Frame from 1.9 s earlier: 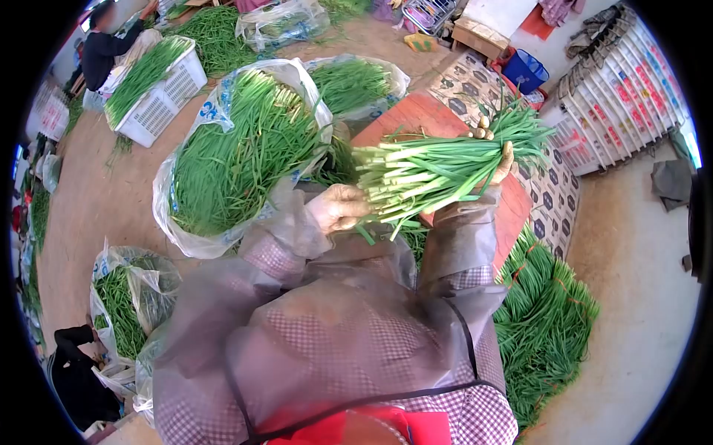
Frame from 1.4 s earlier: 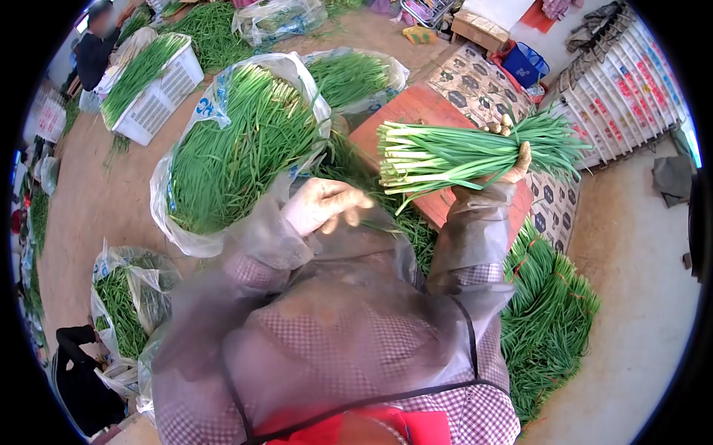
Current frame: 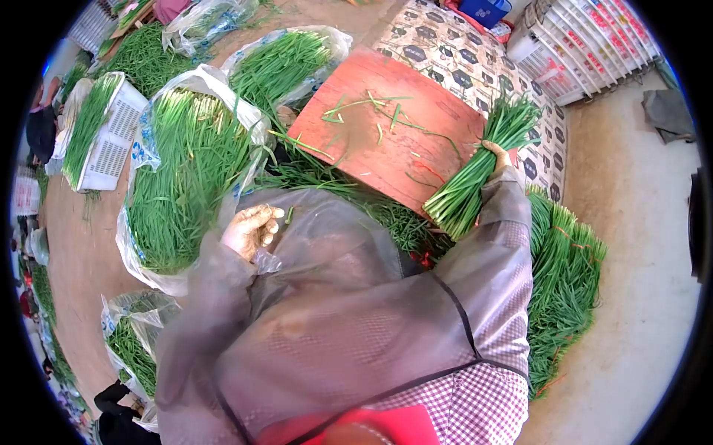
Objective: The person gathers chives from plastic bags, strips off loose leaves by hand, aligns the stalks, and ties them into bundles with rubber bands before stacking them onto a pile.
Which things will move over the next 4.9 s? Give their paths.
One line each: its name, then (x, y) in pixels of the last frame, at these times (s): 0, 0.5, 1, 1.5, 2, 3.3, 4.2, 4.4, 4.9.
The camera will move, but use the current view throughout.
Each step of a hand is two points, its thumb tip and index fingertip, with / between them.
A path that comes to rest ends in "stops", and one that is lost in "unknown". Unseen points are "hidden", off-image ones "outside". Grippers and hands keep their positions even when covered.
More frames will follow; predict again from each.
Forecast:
bunch of trimmed green chives: (481, 167) (466, 159) (466, 169) (469, 162) stops
left hand: (267, 211)/(278, 213) (266, 204)/(276, 206) (266, 206)/(277, 209) (258, 210)/(266, 211) (239, 212)/(244, 218) (191, 219)/(198, 210) (165, 200)/(170, 193) (162, 151)/(160, 141) (162, 134)/(159, 109)
right hand: (485, 142)/(480, 144) (468, 137)/(461, 138) (473, 144)/(474, 147) (521, 152)/(516, 159) (515, 197)/(508, 203) (483, 234)/(479, 238) (228, 171)/(223, 172) (197, 142)/(194, 144) (186, 92)/(187, 81)

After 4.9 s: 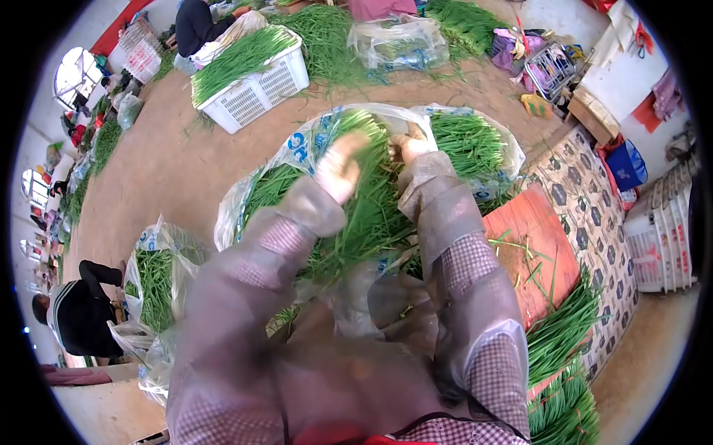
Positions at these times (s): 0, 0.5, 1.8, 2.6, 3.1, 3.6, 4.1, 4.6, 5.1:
bunch of long leafy chives: hidden hidden (340, 182) (338, 219) (319, 224) (306, 238) (282, 282) (339, 298) (430, 286)
left hand: (348, 163)/(363, 139) (332, 134)/(333, 118) (340, 173)/(321, 135) (348, 243)/(349, 198) (341, 267)/(342, 248) (327, 240)/(354, 230) (276, 321)/(313, 291) (357, 358)/(377, 328) (405, 365)/(418, 325)
right hand: (391, 136)/(394, 122) (387, 126)/(387, 122) (363, 148)/(375, 131) (393, 230)/(416, 188) (376, 242)/(375, 199) (358, 258)/(356, 228) (323, 327)/(313, 301) (370, 373)/(381, 335) (443, 304)/(439, 260)

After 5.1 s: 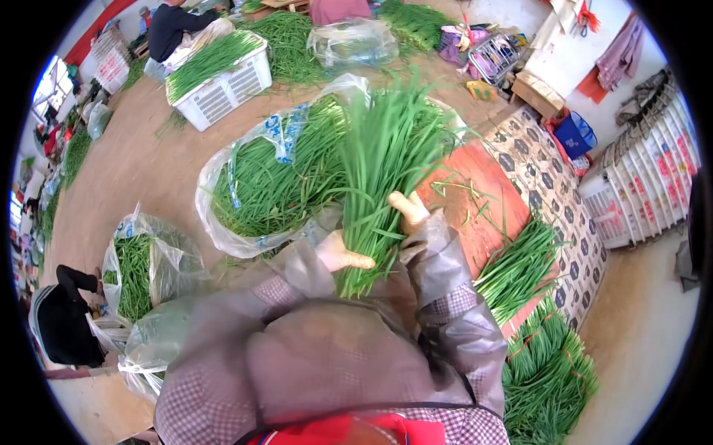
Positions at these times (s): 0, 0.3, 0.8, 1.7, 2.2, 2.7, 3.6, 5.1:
bunch of long leafy chives: (381, 187) (398, 176) (483, 149) (455, 178) (335, 198) (309, 206) (289, 212) (270, 231)
left hand: (372, 265)/(378, 231) (371, 267)/(364, 228) (490, 185)/(492, 121) (476, 153)/(480, 137) (308, 134)/(313, 138) (260, 166)/(263, 173) (230, 166)/(230, 173) (222, 189)/(228, 183)
right hand: (393, 194)/(386, 170) (379, 193)/(382, 169) (466, 148)/(473, 115) (446, 173)/(436, 145) (380, 267)/(371, 239) (375, 243)/(376, 241) (386, 250)/(388, 227) (318, 251)/(314, 231)

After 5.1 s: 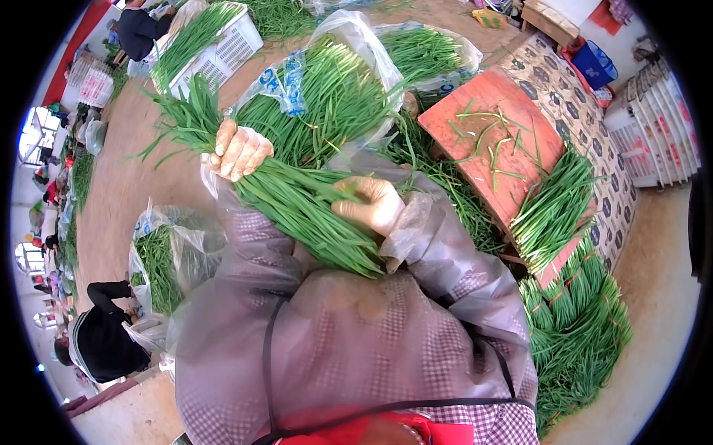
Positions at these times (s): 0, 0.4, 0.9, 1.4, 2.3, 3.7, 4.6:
bunch of long leafy chives: (278, 195) (285, 194) (273, 192) (286, 190) (275, 187) (280, 186) (298, 157)
left hand: (212, 162)/(217, 153) (219, 160)/(220, 153) (190, 173)/(192, 164) (197, 147)/(201, 138) (181, 165)/(183, 154) (183, 159)/(186, 148) (216, 104)/(218, 100)
right hand: (338, 207)/(331, 184) (380, 167)/(371, 175) (452, 197)/(459, 197) (365, 215)/(345, 203) (411, 198)/(409, 196) (423, 180)/(419, 167) (444, 158)/(431, 168)

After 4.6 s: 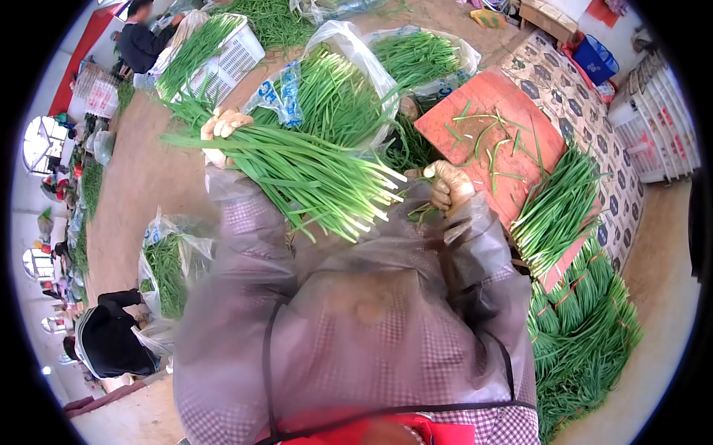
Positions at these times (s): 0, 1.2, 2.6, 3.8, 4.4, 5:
bunch of long leafy chives: (292, 167) (296, 154) (302, 139) (303, 133) (297, 119) (285, 108)
left hand: (212, 119)/(214, 115) (240, 110)/(241, 111) (229, 111)/(229, 112) (228, 99)/(228, 101) (219, 85)/(220, 93) (200, 78)/(200, 89)
right hand: (436, 162)/(423, 173) (368, 183)/(354, 169) (421, 175)/(420, 170) (418, 151)/(412, 155) (391, 140)/(390, 139) (423, 184)/(431, 157)

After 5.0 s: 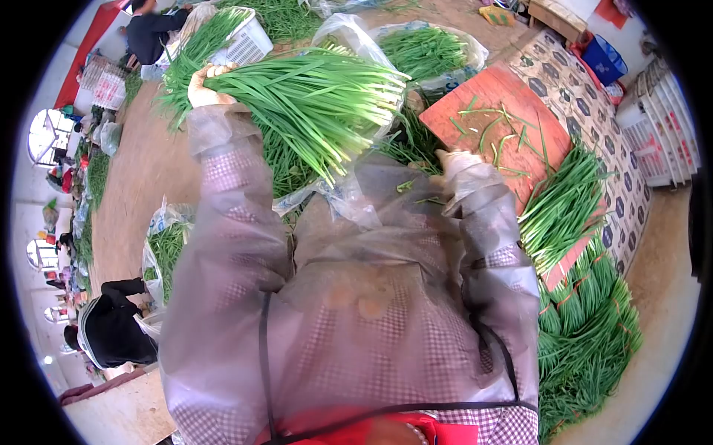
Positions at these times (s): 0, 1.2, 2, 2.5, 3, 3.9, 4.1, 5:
bunch of long leafy chives: (290, 98) (326, 45) (327, 46) (316, 39) (314, 73) (354, 229) (348, 218) (371, 219)
left hand: (206, 67)/(205, 78) (223, 22)/(225, 22) (238, 28)/(238, 14) (212, 21)/(218, 23) (219, 63)/(224, 65) (292, 280)/(319, 260) (300, 216)/(314, 163) (357, 239)/(390, 223)
right hand: (426, 175)/(435, 148) (358, 164)/(379, 124) (383, 166)/(379, 173) (389, 156)/(383, 131) (369, 116)/(367, 97) (439, 160)/(408, 137) (434, 160)/(402, 131) (443, 137)/(438, 135)

